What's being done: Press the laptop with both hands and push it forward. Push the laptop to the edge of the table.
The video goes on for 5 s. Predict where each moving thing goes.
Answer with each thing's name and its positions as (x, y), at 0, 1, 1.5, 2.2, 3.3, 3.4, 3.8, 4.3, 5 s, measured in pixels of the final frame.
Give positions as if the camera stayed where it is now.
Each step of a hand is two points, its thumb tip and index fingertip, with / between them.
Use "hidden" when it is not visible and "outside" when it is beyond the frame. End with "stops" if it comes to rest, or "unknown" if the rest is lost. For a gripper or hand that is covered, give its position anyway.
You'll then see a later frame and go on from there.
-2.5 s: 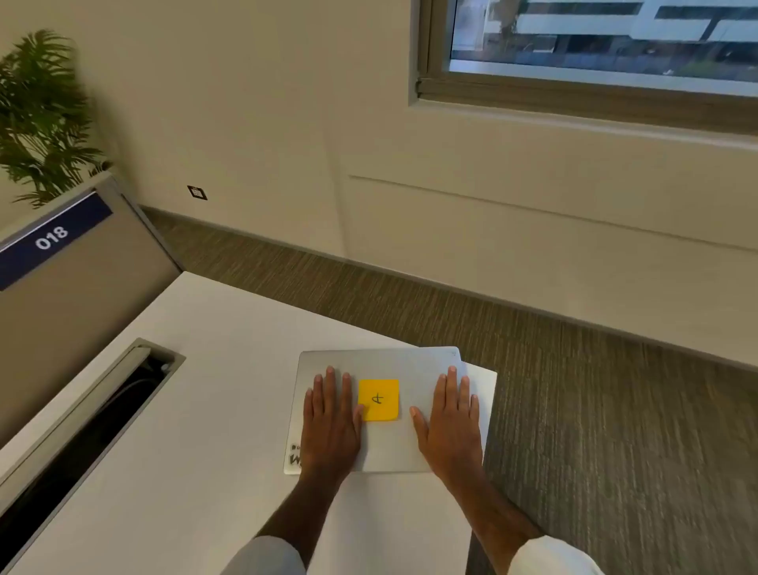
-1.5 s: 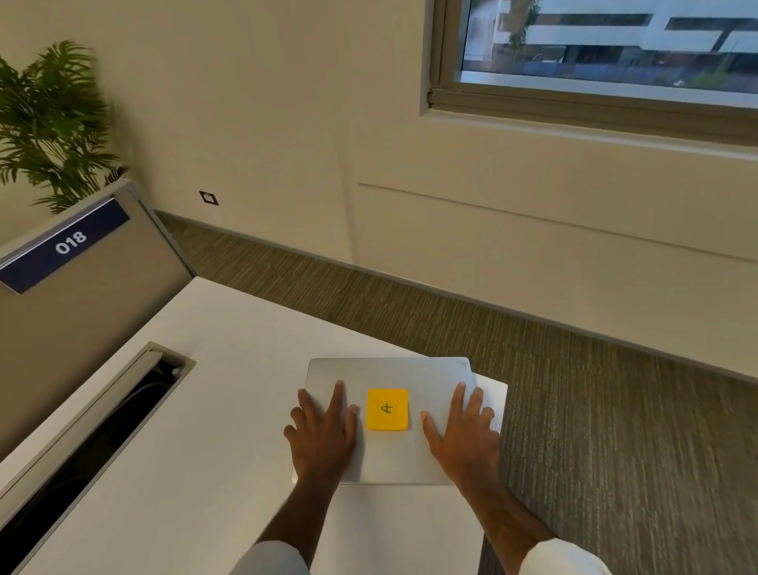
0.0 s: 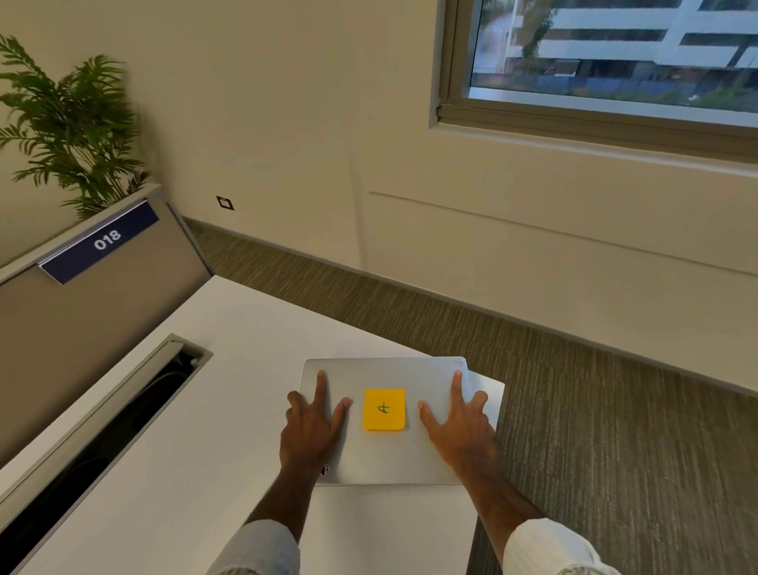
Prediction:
silver laptop with yellow sticky note: (386, 418) (277, 464) (198, 519) outside outside outside outside outside outside
left hand: (345, 399)/(317, 373) (230, 456)/(193, 432) (135, 527)/(82, 511) outside outside outside outside outside outside
right hand: (422, 402)/(463, 372) (309, 437)/(353, 386) (231, 481)/(274, 418) outside/(154, 506) outside outside outside outside outside

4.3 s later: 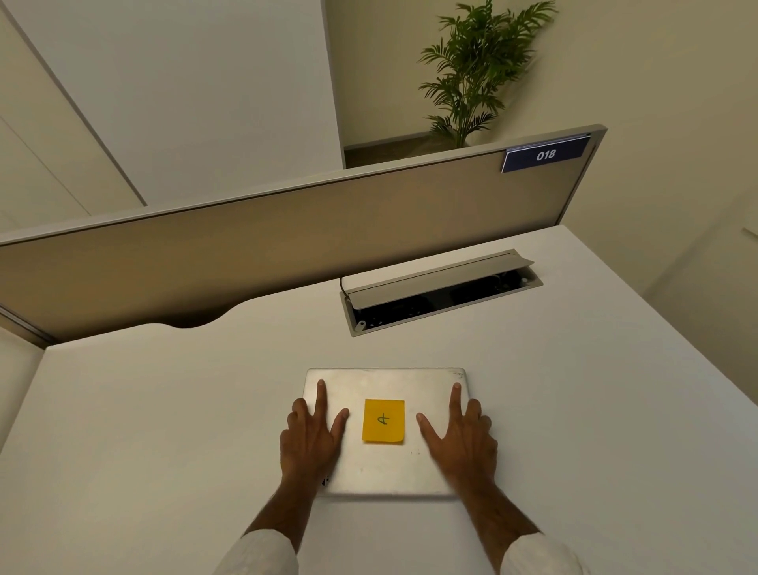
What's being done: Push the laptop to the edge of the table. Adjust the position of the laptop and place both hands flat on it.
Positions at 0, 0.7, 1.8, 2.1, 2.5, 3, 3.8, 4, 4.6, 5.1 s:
silver laptop with yellow sticky note: (385, 429) (385, 430) (385, 428) (384, 431) (379, 427) (364, 445) (356, 461) stops
left hand: (342, 412)/(315, 380) (356, 430)/(326, 387) (357, 412)/(312, 386) (358, 413)/(309, 383) (352, 413)/(300, 382) (333, 436)/(277, 413) (318, 455)/(263, 434) stops
right hand: (420, 415)/(461, 384) (416, 413)/(454, 377) (422, 410)/(461, 386) (422, 408)/(462, 380) (414, 405)/(453, 371) (397, 417)/(432, 376) (391, 430)/(419, 388) (389, 433)/(418, 392) stops

